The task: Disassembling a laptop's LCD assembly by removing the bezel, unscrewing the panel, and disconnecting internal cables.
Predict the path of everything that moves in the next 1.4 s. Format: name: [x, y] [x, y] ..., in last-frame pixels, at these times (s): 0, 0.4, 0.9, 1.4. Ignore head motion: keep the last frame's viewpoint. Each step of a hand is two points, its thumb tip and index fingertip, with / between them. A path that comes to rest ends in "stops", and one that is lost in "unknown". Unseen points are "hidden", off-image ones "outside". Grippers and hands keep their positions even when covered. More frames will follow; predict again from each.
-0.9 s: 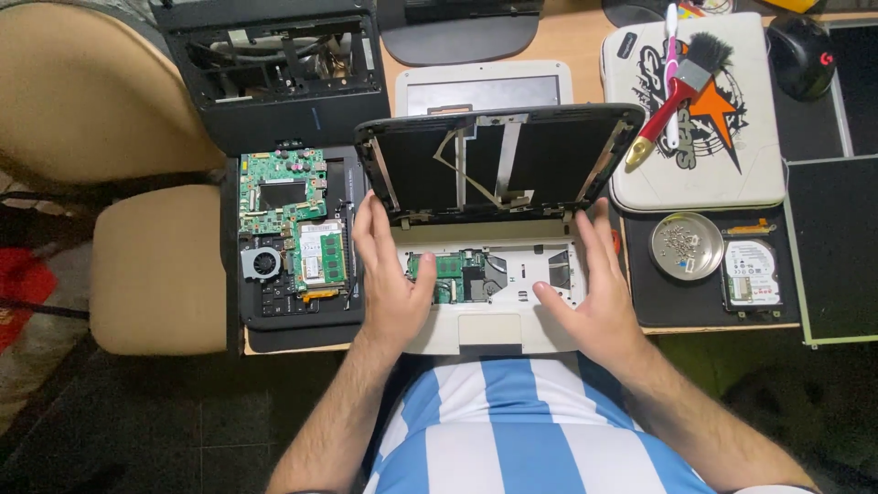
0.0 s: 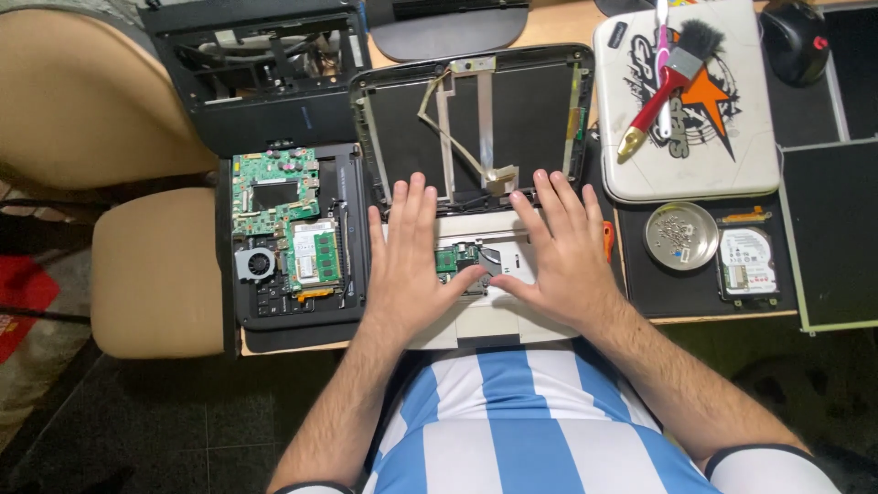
orange-handled screwdriver: [608, 243] [607, 257] [621, 254] [628, 305]
left hand: [491, 269]/[435, 186] [448, 306]/[412, 258] [475, 351]/[442, 275] [478, 333]/[453, 264]
right hand: [484, 281]/[513, 192] [609, 261]/[620, 228] [617, 273]/[624, 213] [597, 315]/[630, 286]

